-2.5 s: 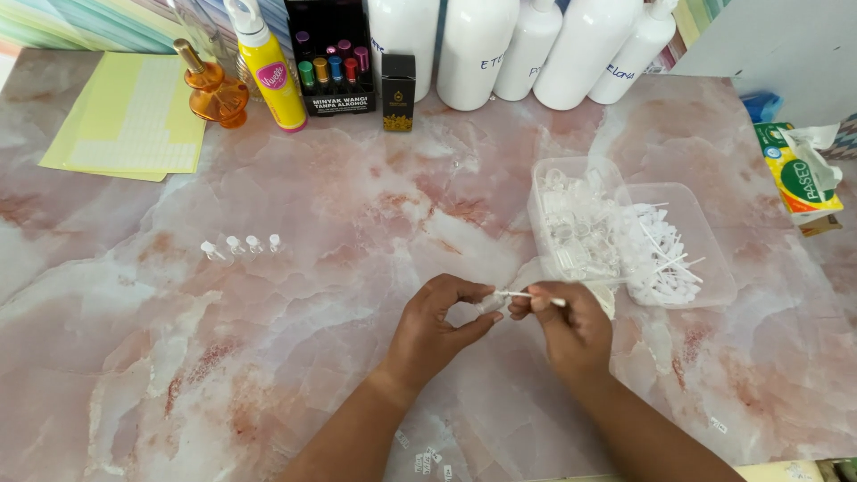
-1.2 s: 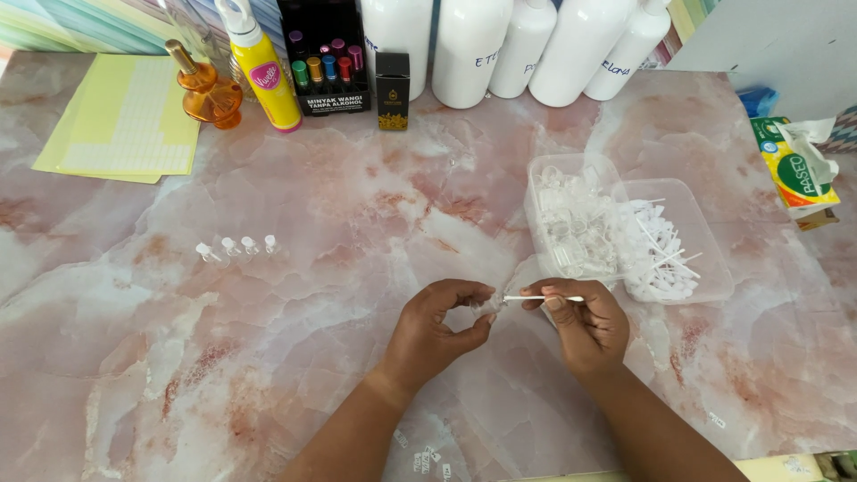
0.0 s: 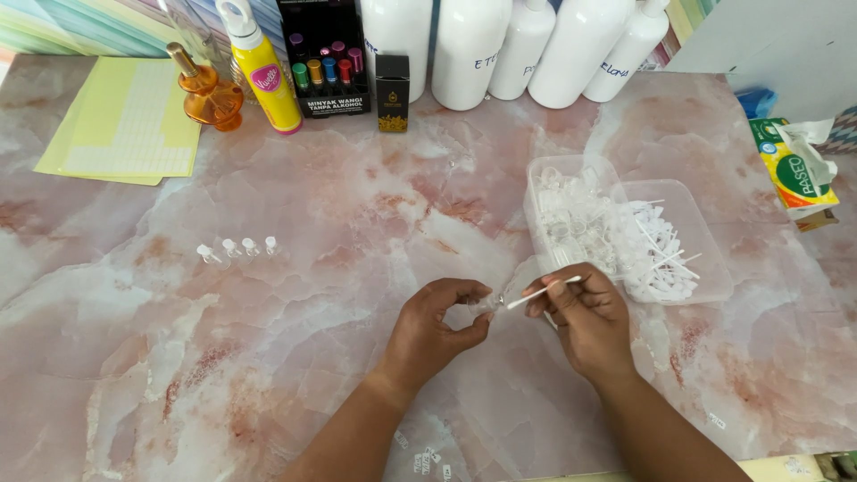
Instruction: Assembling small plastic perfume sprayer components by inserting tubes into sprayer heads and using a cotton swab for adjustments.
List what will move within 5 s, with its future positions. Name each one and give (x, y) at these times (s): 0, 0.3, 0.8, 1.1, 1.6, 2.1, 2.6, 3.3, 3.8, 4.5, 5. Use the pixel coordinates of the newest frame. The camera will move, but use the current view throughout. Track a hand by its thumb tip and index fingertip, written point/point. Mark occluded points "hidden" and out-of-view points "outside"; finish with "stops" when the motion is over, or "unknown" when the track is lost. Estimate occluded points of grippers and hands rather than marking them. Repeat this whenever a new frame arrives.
small clear glass vial: (487, 307) (474, 284) (490, 304) (488, 304) (491, 311) (491, 308) (496, 315) (494, 306) stops
white cotton swab: (544, 291) (544, 297) (539, 305) (524, 307) (525, 315) (511, 305) (515, 308) (514, 309) (509, 301) stops
left hand: (489, 319)/(483, 291) (479, 300)/(476, 267) (498, 315)/(497, 286) (495, 317)/(485, 278) (494, 325)/(490, 282) (493, 317)/(486, 279) (495, 330)/(492, 285) (489, 315)/(496, 286) (492, 315)/(485, 281) stops
right hand: (554, 283)/(545, 284) (547, 302)/(547, 293) (542, 307)/(548, 300) (512, 305)/(513, 298) (517, 310)/(518, 311) (518, 307)/(521, 298) (532, 297)/(528, 296) (530, 302)/(522, 298) stops

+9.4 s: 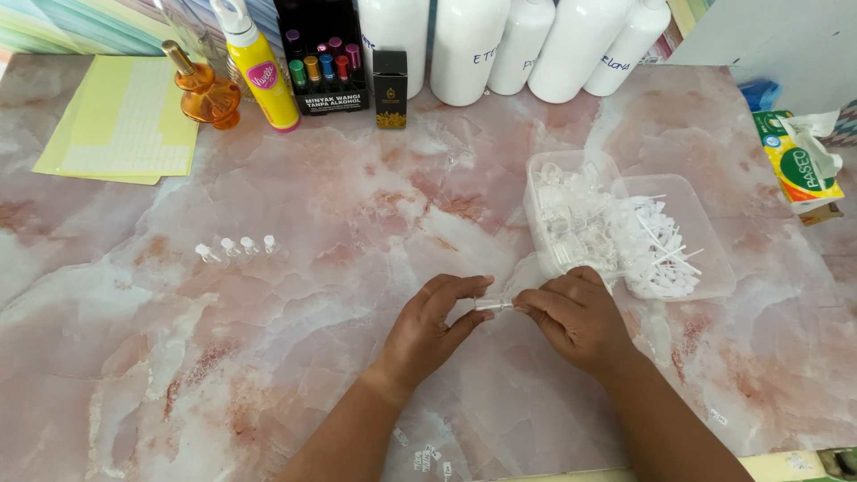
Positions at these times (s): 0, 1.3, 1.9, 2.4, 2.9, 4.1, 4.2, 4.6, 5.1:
small clear glass vial: (489, 305) (489, 313) (463, 276) (453, 268) (461, 269) (474, 282) (479, 286) (488, 291) (495, 294)
white cotton swab: (509, 305) (503, 311) (510, 281) (503, 287) (514, 271) stops
white wiping cloth: (608, 284) (608, 284) (608, 284) (608, 284) (582, 306) (684, 344) (689, 336) (540, 301) (541, 303)
left hand: (487, 312)/(487, 280) (489, 320)/(497, 295) (470, 294)/(465, 258) (464, 281)/(458, 255) (466, 287)/(463, 256) (481, 303)/(477, 274) (486, 307)/(469, 251) (500, 322)/(494, 279) (495, 321)/(485, 268)
right hand: (525, 301)/(518, 300) (519, 308)/(511, 304) (530, 289)/(522, 289) (503, 302)/(514, 290) (581, 315)/(601, 331) (735, 314)/(743, 302) (681, 302)/(690, 272) (533, 311)/(505, 301) (525, 305)/(506, 298)

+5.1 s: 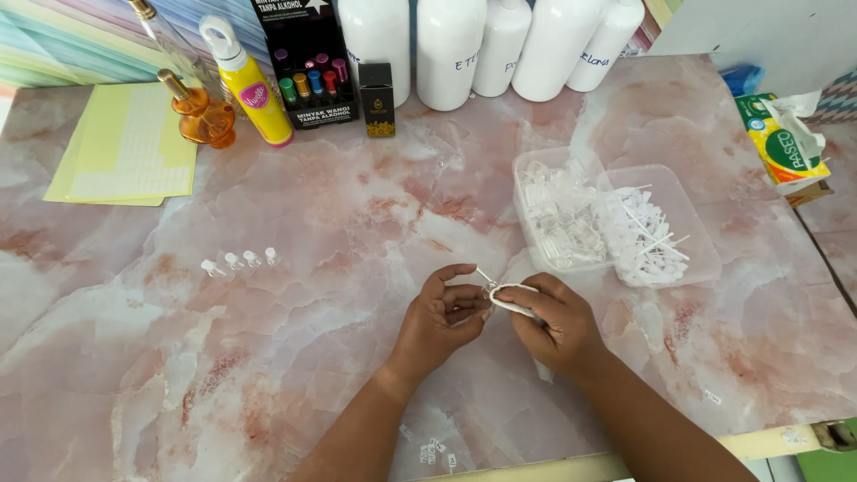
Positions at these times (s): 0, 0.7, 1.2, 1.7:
small clear glass vial: (487, 293) (486, 299) (467, 281) (450, 279)
white wiping cloth: (517, 303) (518, 298) (498, 295) (483, 310)
left hand: (488, 319)/(476, 269) (490, 312)/(489, 288) (462, 288)/(459, 258) (460, 288)/(457, 277)
right hand: (515, 302)/(497, 297) (513, 300)/(499, 292) (492, 307)/(475, 274) (487, 317)/(463, 297)

